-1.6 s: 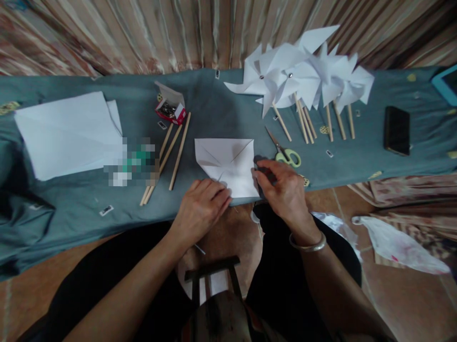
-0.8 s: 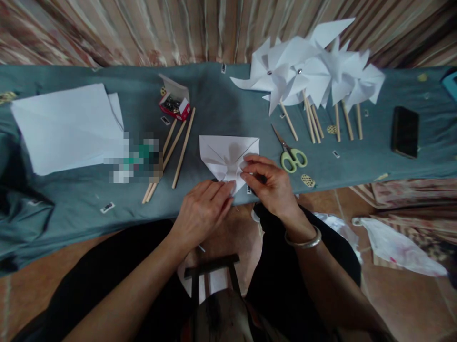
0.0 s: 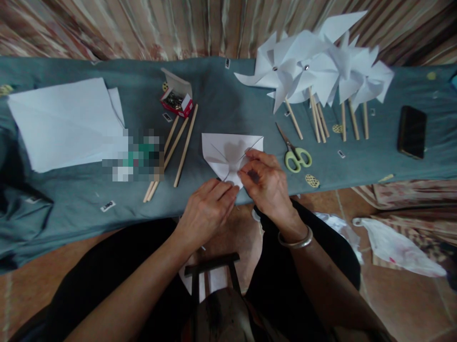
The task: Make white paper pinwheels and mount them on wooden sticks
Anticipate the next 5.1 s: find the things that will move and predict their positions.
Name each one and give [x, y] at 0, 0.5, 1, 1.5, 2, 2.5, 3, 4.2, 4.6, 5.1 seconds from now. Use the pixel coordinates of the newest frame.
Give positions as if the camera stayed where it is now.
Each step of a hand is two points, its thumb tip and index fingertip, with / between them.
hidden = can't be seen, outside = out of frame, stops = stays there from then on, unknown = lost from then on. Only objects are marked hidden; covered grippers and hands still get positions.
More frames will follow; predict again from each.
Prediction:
left hand: [234, 198]/[238, 190] [234, 198]/[238, 191] [234, 198]/[235, 196] [232, 198]/[232, 199] [234, 200]/[236, 191] [216, 192]/[223, 183] [214, 191]/[222, 174] [238, 196]/[240, 194] [232, 189]/[237, 183] [233, 194]/[237, 191]
right hand: [241, 172]/[238, 175] [241, 172]/[230, 170] [235, 180]/[224, 170] [230, 184]/[218, 170] [262, 153]/[253, 136] [260, 146]/[253, 138] [267, 165]/[264, 158] [286, 176]/[270, 167] [275, 183]/[257, 174] [260, 194]/[251, 183]

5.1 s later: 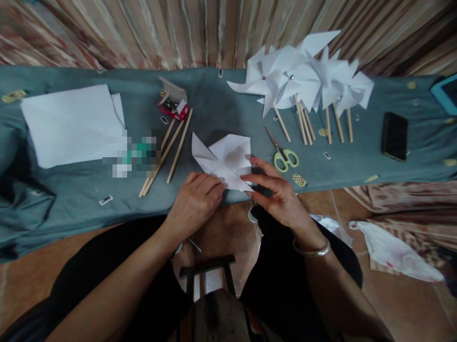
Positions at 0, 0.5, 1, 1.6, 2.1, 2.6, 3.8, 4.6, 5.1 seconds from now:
right hand: [248, 192]/[240, 180] [238, 181]/[235, 182] [227, 173]/[227, 174] [226, 172]/[225, 173] [226, 173]/[225, 172] [224, 172]/[221, 170] [225, 173]/[231, 178] stops

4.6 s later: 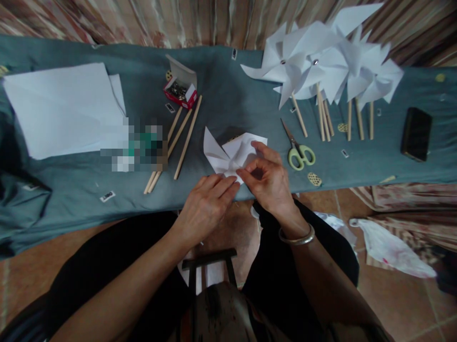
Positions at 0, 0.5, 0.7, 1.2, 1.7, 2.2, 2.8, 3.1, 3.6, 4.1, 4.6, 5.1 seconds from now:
left hand: [232, 195]/[240, 187] [234, 195]/[239, 186] [234, 194]/[239, 187] [233, 194]/[238, 186] [234, 193]/[238, 187] [234, 193]/[237, 188] [235, 192]/[238, 186] [228, 191]/[234, 182] [214, 182]/[224, 175] [204, 173]/[218, 166] [243, 197]/[244, 193] [237, 197]/[238, 196]
right hand: [238, 171]/[244, 177] [238, 170]/[243, 175] [239, 169]/[238, 169] [239, 169]/[226, 164] [238, 183]/[227, 158] [236, 181]/[221, 161] [259, 152]/[253, 131] [265, 148]/[260, 133] [270, 157]/[269, 148] [274, 177]/[273, 182] [277, 179]/[261, 174] [276, 188]/[261, 177]

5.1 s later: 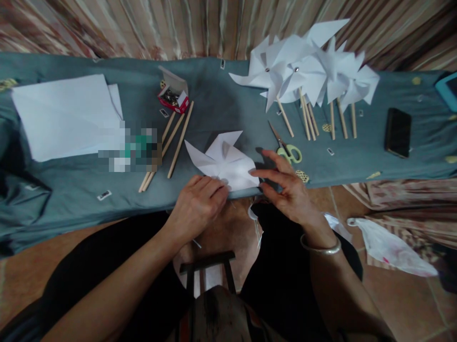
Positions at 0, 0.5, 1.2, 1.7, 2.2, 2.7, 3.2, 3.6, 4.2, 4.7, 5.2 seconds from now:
left hand: [227, 194]/[228, 193] [224, 193]/[224, 193] [224, 196]/[224, 195] [226, 198]/[232, 190] [229, 196]/[235, 191] [228, 195]/[233, 190] [226, 195]/[232, 190] [226, 194]/[228, 188] [227, 194]/[232, 181] [225, 191]/[233, 175] [225, 191]/[233, 165]
right hand: [264, 185]/[250, 175] [254, 187]/[248, 177] [239, 172]/[234, 173] [230, 172]/[227, 173] [232, 170]/[228, 173] [236, 171]/[233, 172] [232, 171]/[231, 174] stops

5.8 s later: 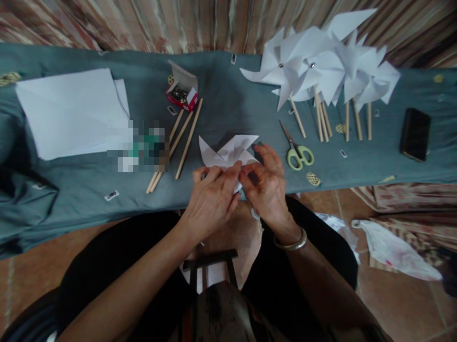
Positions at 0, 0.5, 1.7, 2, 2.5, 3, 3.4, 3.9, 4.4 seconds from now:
left hand: [237, 192]/[242, 164] [236, 192]/[242, 165] [236, 193]/[239, 178] stops
right hand: [241, 172]/[239, 174] [244, 177]/[229, 168] [245, 177]/[231, 163] [239, 180]/[231, 167] [237, 180]/[224, 168] [244, 176]/[227, 164] [246, 176]/[230, 163] [250, 177]/[234, 164] [243, 176]/[228, 162]

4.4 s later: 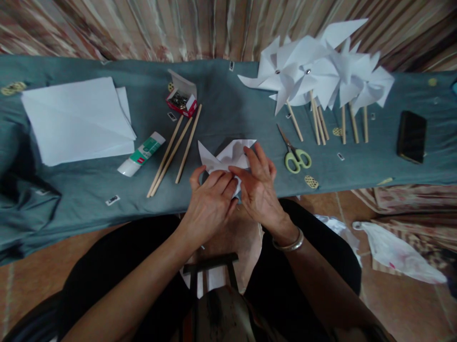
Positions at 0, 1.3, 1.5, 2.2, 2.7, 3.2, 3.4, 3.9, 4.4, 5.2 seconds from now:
white paper square with pinwheel cuts: [226, 166] [228, 167] [227, 167] [227, 170] [226, 169] [227, 169] [228, 170] [231, 167] [220, 167] [217, 172]
left hand: [235, 195]/[240, 183] [235, 196]/[240, 183] [235, 197]/[240, 183] [222, 192]/[214, 164] [220, 182]/[201, 150] [221, 177]/[205, 155] [226, 178]/[223, 163] [235, 169]/[235, 158] [233, 176]/[226, 163] [228, 178]/[221, 164]
right hand: [242, 180]/[227, 166] [247, 180]/[227, 164] [246, 179]/[227, 165] [235, 190]/[228, 175] [235, 188]/[228, 174] [243, 180]/[228, 174] [244, 181]/[227, 175] [249, 181]/[231, 168] [229, 196]/[223, 168] [224, 204]/[219, 173]

